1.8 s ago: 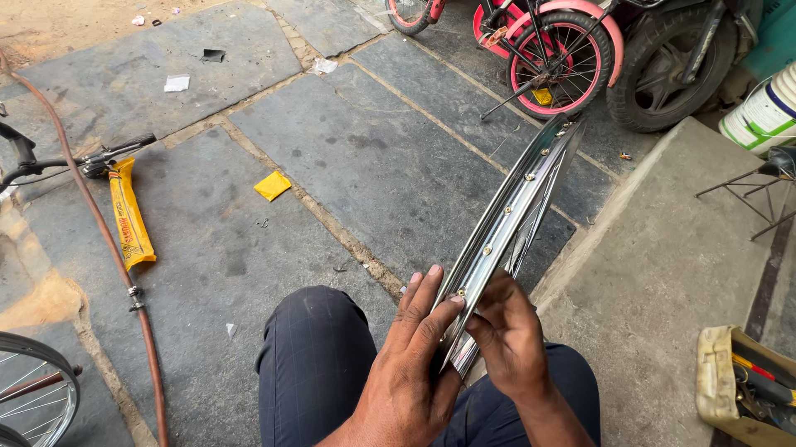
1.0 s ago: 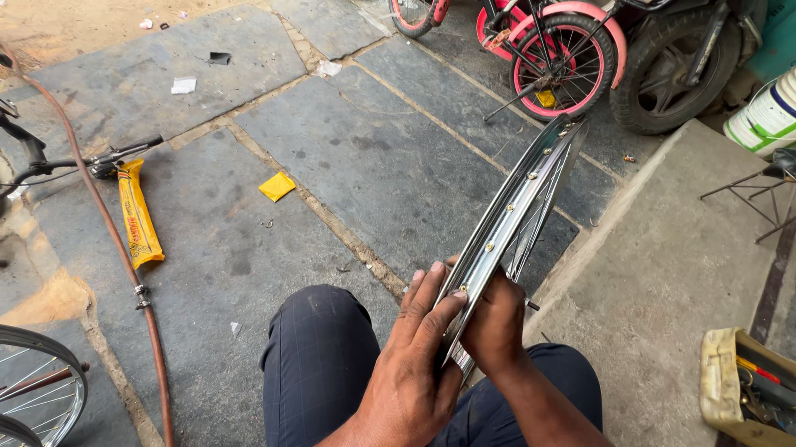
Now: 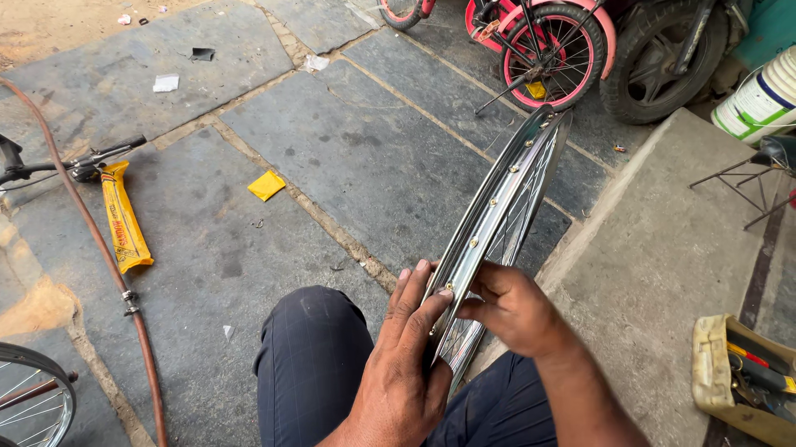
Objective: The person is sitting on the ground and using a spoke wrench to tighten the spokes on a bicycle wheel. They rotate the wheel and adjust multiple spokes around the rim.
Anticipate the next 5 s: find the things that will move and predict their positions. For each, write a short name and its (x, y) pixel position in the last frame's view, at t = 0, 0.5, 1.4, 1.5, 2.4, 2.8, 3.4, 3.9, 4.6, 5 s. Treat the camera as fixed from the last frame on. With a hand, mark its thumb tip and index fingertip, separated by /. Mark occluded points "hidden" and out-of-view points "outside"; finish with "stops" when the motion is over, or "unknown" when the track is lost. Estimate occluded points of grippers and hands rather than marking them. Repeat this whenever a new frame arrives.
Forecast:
small metal spoke wrench: (473, 296) (474, 292) (490, 299) (482, 311) (490, 300) (484, 306) (479, 312) (476, 312) stops
left hand: (431, 360)/(445, 293) (434, 357)/(443, 289) (444, 366)/(424, 277) (439, 363)/(419, 275) (441, 365)/(421, 277) (440, 367)/(421, 277) (434, 366)/(424, 282) (430, 379)/(440, 309) (435, 369)/(441, 288) (433, 369)/(444, 290)
right hand: (453, 312)/(439, 281) (458, 302)/(450, 276) (457, 281)/(477, 269) (455, 302)/(474, 276) (460, 287)/(477, 270) (465, 308)/(468, 276) (464, 301)/(470, 283) (460, 301)/(450, 292) (456, 316)/(464, 300) (455, 322)/(458, 284)

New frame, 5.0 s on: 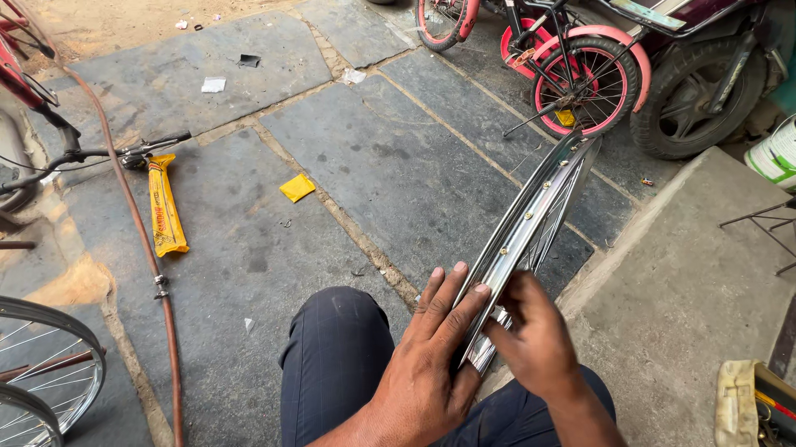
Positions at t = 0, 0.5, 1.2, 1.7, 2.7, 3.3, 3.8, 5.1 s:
chrome spoked bicycle wheel: (517, 243) (516, 242) (517, 236) (516, 235) (522, 233) (524, 243) (527, 230) (538, 243)
small metal spoke wrench: (501, 317) (505, 313) (501, 303) (509, 298) (514, 295) (514, 308) (516, 293) (539, 313)
left hand: (462, 364)/(480, 287) (462, 362)/(476, 288) (467, 353)/(478, 288) (467, 354)/(478, 286) (466, 357)/(482, 285) (470, 360)/(486, 290) (469, 351)/(487, 282) (480, 364)/(459, 270)
right hand: (482, 323)/(488, 286) (485, 303)/(509, 284) (493, 283)/(504, 269) (486, 280)/(508, 273) (489, 291)/(503, 270) (493, 297)/(503, 277) (492, 299)/(493, 272) (507, 288)/(537, 289)

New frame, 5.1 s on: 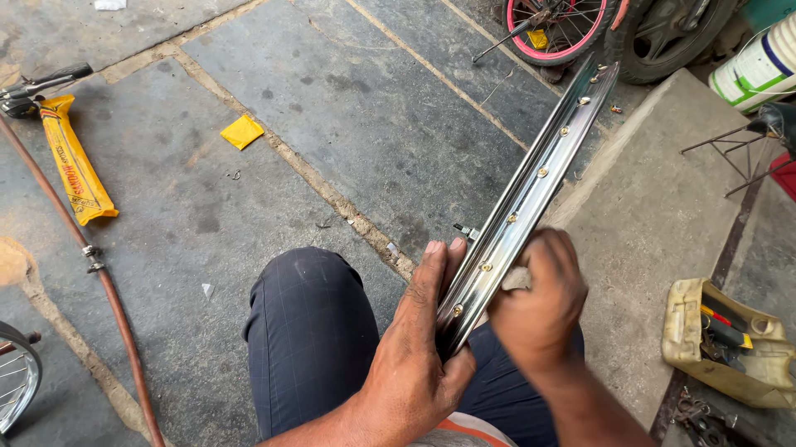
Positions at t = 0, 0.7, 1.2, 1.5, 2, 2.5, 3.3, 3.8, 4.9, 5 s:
chrome spoked bicycle wheel: (517, 209) (513, 210) (517, 210) (512, 210) (512, 211) (500, 209) (514, 207) (504, 203) (501, 219) (502, 217)
small metal spoke wrench: (515, 279) (500, 276) (519, 271) (502, 284) (510, 275) (507, 279) (501, 287) (493, 273) (509, 273) (510, 275)
left hand: (454, 344)/(429, 246) (446, 345)/(428, 252) (450, 344)/(431, 251) (445, 343)/(430, 252) (445, 349)/(429, 250) (438, 348)/(459, 278) (447, 354)/(470, 281) (441, 355)/(457, 279) (434, 358)/(419, 264) (436, 359)/(422, 265)
right hand: (481, 254)/(513, 254) (470, 263)/(479, 239) (483, 283)/(481, 256) (465, 246)/(493, 268) (475, 285)/(474, 266) (487, 261)/(483, 253) (466, 258)/(502, 267) (484, 282)/(481, 251) (483, 307)/(464, 280) (477, 295)/(473, 263)

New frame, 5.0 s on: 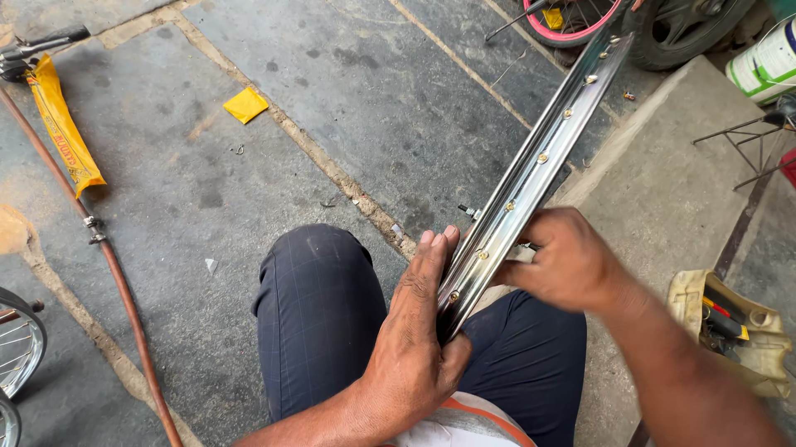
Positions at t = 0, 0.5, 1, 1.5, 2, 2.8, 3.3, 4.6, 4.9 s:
chrome spoked bicycle wheel: (519, 191) (511, 181) (514, 142) (510, 160) (506, 167) (513, 166) (515, 168) (519, 165) (512, 171)
small metal spoke wrench: (521, 253) (497, 263) (496, 213) (486, 223) (475, 233) (484, 227) (496, 238) (494, 227) (483, 233)
left hand: (444, 335)/(434, 239) (444, 332)/(445, 260) (442, 297)/(462, 207) (440, 295)/(461, 209) (429, 298)/(455, 220) (437, 307)/(460, 224) (440, 308)/(463, 227) (437, 309)/(435, 213) (431, 310)/(430, 214)
right hand: (486, 273)/(483, 241) (465, 238)/(494, 248) (483, 205)/(487, 193) (479, 224)/(477, 205) (454, 221)/(442, 184) (494, 194)/(471, 194) (466, 222)/(477, 193) (455, 199)/(482, 206) (466, 240)/(465, 219)

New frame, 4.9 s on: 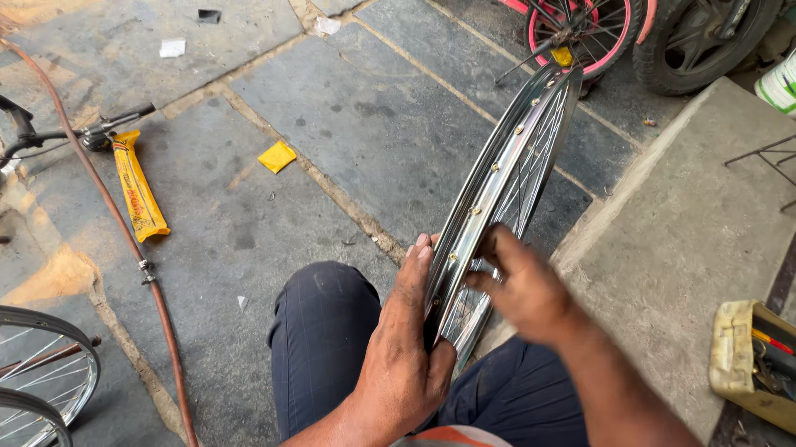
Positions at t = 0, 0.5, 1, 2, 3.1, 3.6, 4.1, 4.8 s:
small metal spoke wrench: (481, 267) (485, 267) (489, 267) hidden (486, 285) (486, 292) (483, 275) hidden
left hand: (428, 342)/(418, 250) (428, 349)/(424, 260) (435, 339)/(425, 256) (429, 350)/(425, 262) (430, 367)/(440, 305) (433, 364)/(443, 297) (437, 334)/(447, 260) (432, 335)/(447, 268)
right hand: (466, 273)/(464, 253) (447, 261)/(444, 236) (454, 237)/(479, 243) (467, 243)/(436, 236) (478, 272)/(492, 264) (472, 287)/(476, 269) (462, 256)/(488, 243) (457, 243)/(460, 229)

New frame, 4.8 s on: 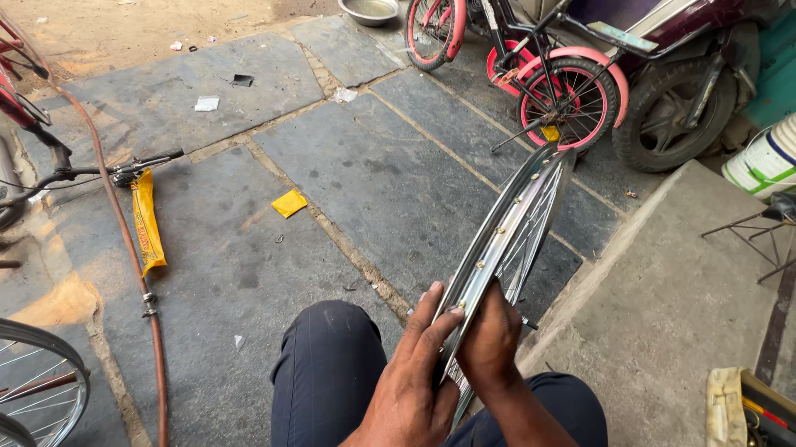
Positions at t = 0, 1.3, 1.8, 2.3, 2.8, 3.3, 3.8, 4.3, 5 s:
small metal spoke wrench: hidden (488, 323) (482, 338) (482, 331) (482, 324) (494, 325) (490, 320) (479, 329) (478, 344)
left hand: (439, 379)/(456, 312) (444, 378)/(454, 314) (439, 386)/(451, 315) (446, 386)/(459, 321) (442, 389)/(457, 318) (447, 387)/(457, 323) (455, 381)/(457, 320) (442, 384)/(459, 311) (431, 409)/(448, 345)
right hand: (463, 291)/(466, 277) (461, 332)/(453, 306) (459, 323)/(480, 309) (458, 303)/(459, 283) (464, 296)/(484, 312) (464, 316)/(485, 292) (472, 337)/(457, 312) (456, 308)/(481, 317) (462, 340)/(454, 328)

